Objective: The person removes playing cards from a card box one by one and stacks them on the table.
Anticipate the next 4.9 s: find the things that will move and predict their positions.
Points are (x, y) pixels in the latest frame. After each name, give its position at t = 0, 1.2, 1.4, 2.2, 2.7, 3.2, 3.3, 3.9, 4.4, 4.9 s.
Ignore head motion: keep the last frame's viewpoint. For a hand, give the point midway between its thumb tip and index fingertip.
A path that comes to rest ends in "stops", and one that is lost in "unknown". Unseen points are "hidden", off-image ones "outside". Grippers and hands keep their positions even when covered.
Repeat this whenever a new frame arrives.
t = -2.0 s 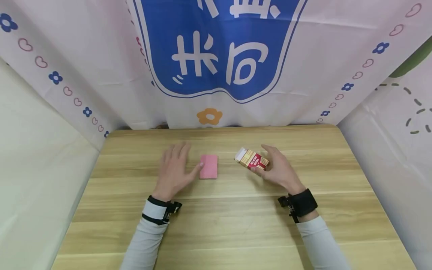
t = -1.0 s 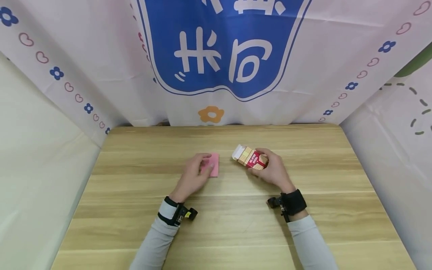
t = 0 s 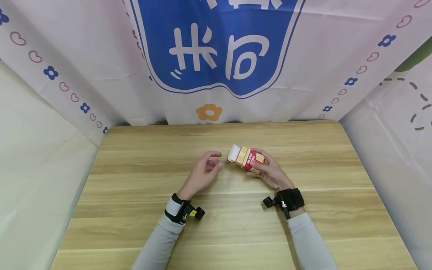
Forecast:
pink playing card: hidden hidden hidden (232, 160) (235, 160) (230, 156) (228, 155) (208, 158) (206, 164) (206, 166)
left hand: (216, 159) (229, 157) (230, 159) (227, 160) (226, 159) (216, 150) (213, 148) (197, 143) (197, 148) (198, 150)

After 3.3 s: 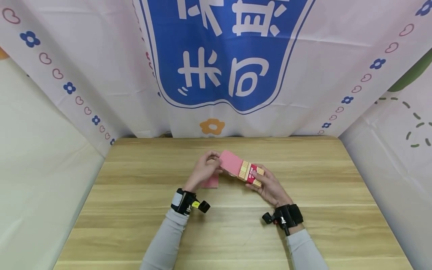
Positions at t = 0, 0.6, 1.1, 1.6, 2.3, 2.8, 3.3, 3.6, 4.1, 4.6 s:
pink playing card: (230, 163) (212, 165) (210, 172) (210, 173) (209, 173) (205, 174) stops
left hand: (215, 159) (201, 154) (200, 159) (201, 161) (201, 163) (207, 155) (228, 166) (230, 171) (231, 175) (229, 175)

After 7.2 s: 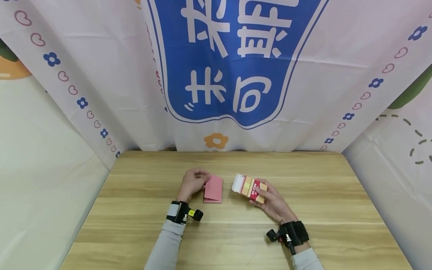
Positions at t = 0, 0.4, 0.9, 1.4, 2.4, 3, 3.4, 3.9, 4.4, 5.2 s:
pink playing card: hidden hidden hidden hidden hidden hidden hidden hidden (239, 185) (221, 176)
left hand: (204, 176) (202, 177) (202, 177) (203, 178) (203, 175) (233, 183) (234, 187) (233, 190) (231, 189) (207, 168)

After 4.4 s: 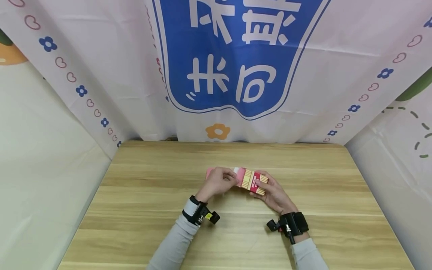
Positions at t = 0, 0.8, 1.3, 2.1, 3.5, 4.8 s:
pink playing card: (240, 177) (221, 167) (212, 170) (212, 176) (212, 179) hidden
left hand: (232, 180) (209, 159) (204, 159) (204, 164) (204, 168) (229, 166)

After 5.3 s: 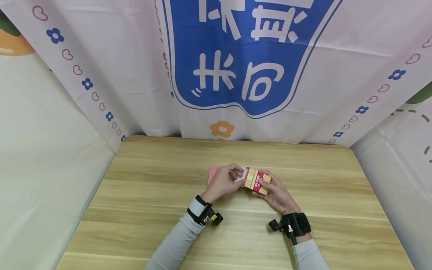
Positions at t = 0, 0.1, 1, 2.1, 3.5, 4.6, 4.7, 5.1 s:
pink playing card: hidden hidden (234, 169) (217, 175) (216, 177) stops
left hand: (238, 178) (238, 179) (216, 166) (207, 163) (207, 165) (239, 176) (239, 178) (241, 182)

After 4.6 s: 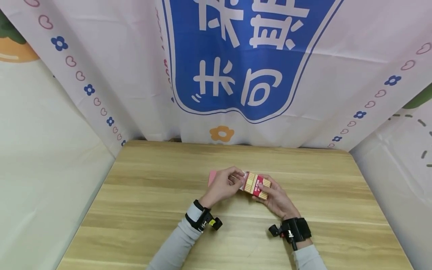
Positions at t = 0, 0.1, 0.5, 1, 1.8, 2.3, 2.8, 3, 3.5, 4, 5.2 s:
pink playing card: hidden hidden hidden hidden (241, 180) (238, 176) (230, 171) (224, 170) (217, 176) (218, 181) (217, 183)
left hand: (238, 180) (238, 182) (241, 186) (239, 185) (229, 182) (224, 174) (214, 164) (209, 160) (207, 163) (208, 168) (206, 171)

